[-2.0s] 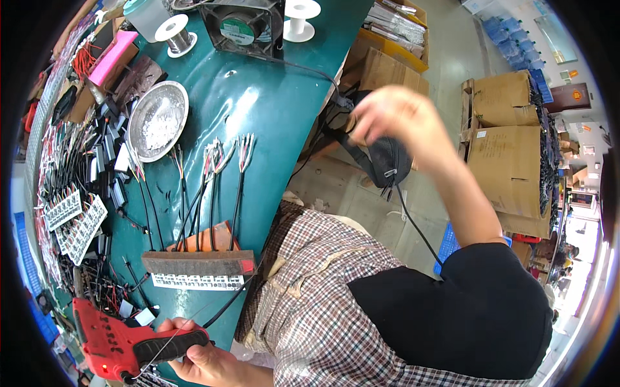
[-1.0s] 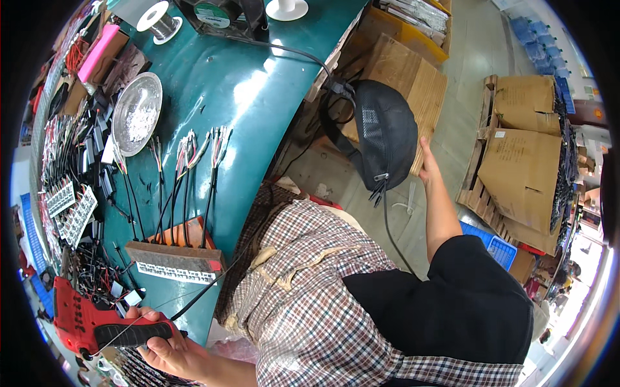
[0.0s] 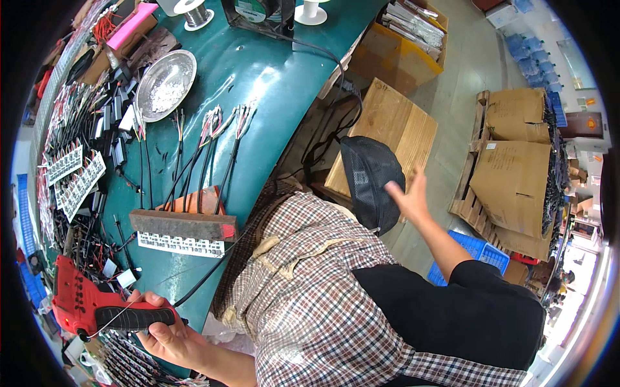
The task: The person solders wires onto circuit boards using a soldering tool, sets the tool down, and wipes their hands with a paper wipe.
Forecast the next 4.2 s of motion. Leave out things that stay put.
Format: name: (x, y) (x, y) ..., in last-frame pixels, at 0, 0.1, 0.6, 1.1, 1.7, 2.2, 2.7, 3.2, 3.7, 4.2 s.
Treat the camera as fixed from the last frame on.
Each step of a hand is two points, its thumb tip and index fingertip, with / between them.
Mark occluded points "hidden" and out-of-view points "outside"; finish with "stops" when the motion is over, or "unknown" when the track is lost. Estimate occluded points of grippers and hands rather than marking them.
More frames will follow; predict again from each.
red soldering gun: (85, 302) (86, 304) (90, 319) (93, 317) (98, 293) (109, 302) (132, 232) (226, 216) (237, 181) (199, 223)
black waist bag: (373, 182) (370, 181) (377, 159) (380, 169) stops
wooden stool: (390, 135) (390, 135) (390, 135) (388, 136) (381, 142) (384, 146) (380, 222) (380, 222) hidden hidden
short black cable: hidden hidden hidden hidden hidden hidden hidden hidden (164, 278) (176, 269)
left hand: (147, 322)/(128, 293) (148, 323)/(128, 295) (154, 337)/(137, 302) (157, 338)/(137, 303) (161, 318)/(148, 285) (169, 326)/(157, 296) (196, 283)/(177, 278) (280, 279)/(236, 267) (163, 283)/(171, 273) (176, 272)/(177, 265)
right hand: (387, 186)/(418, 163) (368, 203)/(398, 162) (384, 166)/(402, 128) (383, 105)/(398, 93) (384, 105)/(405, 98) (386, 115)/(411, 105) (392, 86)/(396, 101) (231, 297)/(190, 231) (228, 246)/(206, 166) (224, 275)/(185, 238)

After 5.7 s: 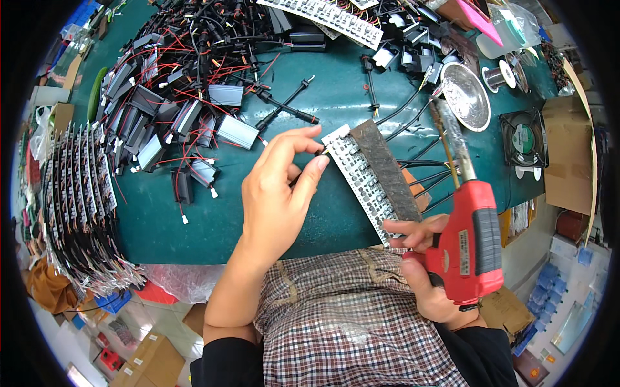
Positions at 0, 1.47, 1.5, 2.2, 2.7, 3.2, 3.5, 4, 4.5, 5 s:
red soldering gun: (469, 242) (461, 198) (456, 199) (445, 193) (444, 188) (438, 184) (462, 190) (472, 244) (448, 247) (439, 243)
white circuit board strip: (360, 184) (366, 197) (366, 198) (365, 200) (367, 188) stops
dark metal bar: (387, 172) (409, 161) (408, 162) (403, 156) (404, 153) (401, 153) (406, 161) stops
short black cable: (319, 154) (342, 184) (342, 185) (334, 180) (336, 165) (338, 176) (318, 168) (314, 166) (307, 171) (314, 170)
left hand: (317, 158)/(310, 150) (355, 207)/(337, 191) (356, 208)/(338, 191) (353, 204)/(337, 192) (355, 184)/(342, 174) (355, 193)/(339, 183) (339, 186)/(320, 178) (319, 167)/(315, 160) stops
right hand: (395, 264)/(412, 237) (421, 198)/(454, 179) (421, 198)/(451, 181) (415, 197)/(446, 170) (414, 192)/(448, 168) (412, 198)/(446, 166) (426, 200)/(459, 174) (417, 283)/(436, 220) (400, 275)/(408, 261) (395, 270)/(399, 254)

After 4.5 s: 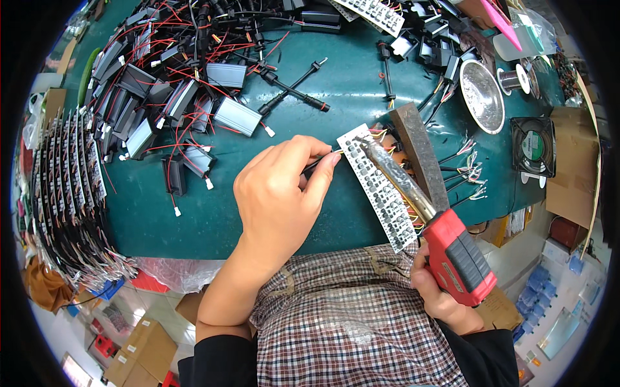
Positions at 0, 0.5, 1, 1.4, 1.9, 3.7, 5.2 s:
red soldering gun: (453, 252) (445, 247) (443, 246) (457, 253) (465, 256) (446, 256) (460, 255)
short black cable: (314, 164) (321, 163) (337, 151) (336, 152) (318, 157) hidden (337, 150)
left hand: (327, 156)/(318, 152) (329, 156)/(321, 156) (331, 156)/(323, 157) (331, 156)/(323, 157) (329, 155)/(320, 149) (335, 147)/(316, 146) (330, 147)/(325, 135)
right hand: (403, 276)/(412, 263) (399, 271)/(404, 255) (398, 269)/(402, 257) (411, 271)/(422, 270) (419, 272)/(428, 268) (400, 279)/(402, 265) (413, 274)/(421, 246)

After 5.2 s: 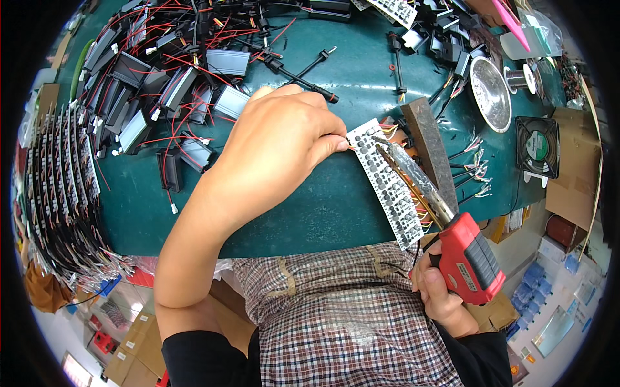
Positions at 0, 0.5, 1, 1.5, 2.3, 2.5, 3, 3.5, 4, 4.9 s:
red soldering gun: (467, 255) (466, 246) (445, 235) (422, 229) (419, 231) (422, 232) (416, 228) (429, 228) (439, 229) (453, 233)
short black cable: (346, 145) (337, 148) (337, 151) (322, 150) (311, 143) (320, 147) (322, 148) (324, 148) stops
left hand: (338, 142)/(332, 129) (340, 157)/(331, 143) (342, 158)/(337, 145) (330, 161)/(342, 151) (331, 147)/(330, 147) (334, 147)/(333, 143) (332, 161)/(334, 151) (335, 150)/(327, 138) (339, 154)/(330, 147) (341, 154)/(335, 143)
right hand: (420, 274)/(428, 245) (403, 249)/(425, 232) (388, 242)/(420, 218) (379, 245)/(416, 216) (381, 243)/(415, 214) (382, 240)/(414, 217) (383, 239)/(416, 211) (382, 239)/(413, 211) (385, 238)/(418, 206) (395, 240)/(417, 228)

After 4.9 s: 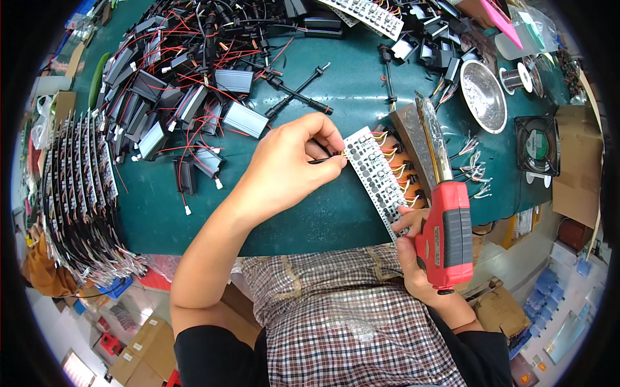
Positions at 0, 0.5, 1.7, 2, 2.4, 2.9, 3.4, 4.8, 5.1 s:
red soldering gun: (448, 232) (446, 232) (551, 181) (526, 138) (515, 138) (531, 140) stops
short black cable: (325, 157) (334, 157) (307, 162) (310, 162) (315, 141) (311, 169) stops
pink pad: (500, 23) (500, 23) (500, 23) (500, 23) (500, 23) (500, 23) (496, 26) (481, 10) (511, 32)
left hand: (338, 160)/(332, 149) (336, 164)/(336, 147) (325, 170)/(322, 154) (319, 180)/(320, 166) (336, 150)/(342, 133) unknown
right hand: (392, 240)/(411, 227) (392, 237)/(412, 225) (544, 181)/(533, 162) (526, 137)/(511, 127) (514, 147)/(502, 168) (510, 66)/(507, 77) (497, 48)/(509, 56) (492, 30)/(491, 15) (466, 5)/(464, 1)

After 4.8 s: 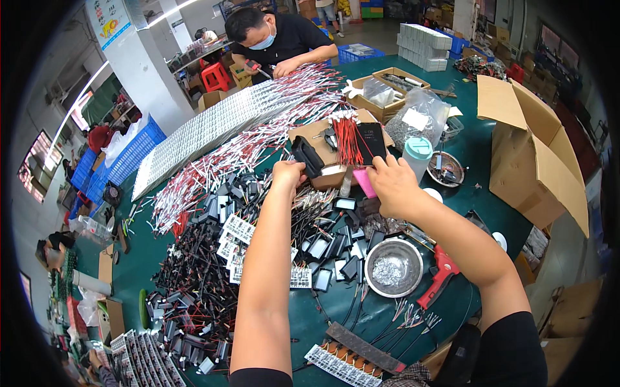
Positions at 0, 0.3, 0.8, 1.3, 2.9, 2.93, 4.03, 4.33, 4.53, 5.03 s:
pink pad: (366, 181) (398, 173) (393, 171) (373, 178) (350, 195) (349, 199) (351, 212) stops
cardboard lid with tray, red wires and notebook: (339, 141) (343, 139) (338, 137) (343, 139) (322, 122) (321, 122) (300, 122) (303, 121) (299, 122) (305, 121)
small clear plastic bag: hidden hidden hidden hidden (334, 164) (334, 164) (330, 166) (358, 149) (362, 153) (376, 146)
left hand: (303, 162)/(302, 162) (303, 157)/(303, 158) (306, 149)/(303, 159) (307, 149)/(306, 158) (285, 137)/(290, 135) (284, 137)/(288, 135) (259, 140)/(265, 139) (263, 139)/(268, 138) (260, 140)/(266, 138) (266, 141)/(271, 140)
right hand: (384, 188)/(377, 174) (355, 187)/(353, 183) (349, 181)/(349, 170) (385, 191)/(376, 176) (369, 220)/(363, 207) (368, 224)/(362, 213) (350, 163)/(349, 157) (370, 142)/(367, 136) (373, 140)/(374, 138) (373, 145)/(382, 132)

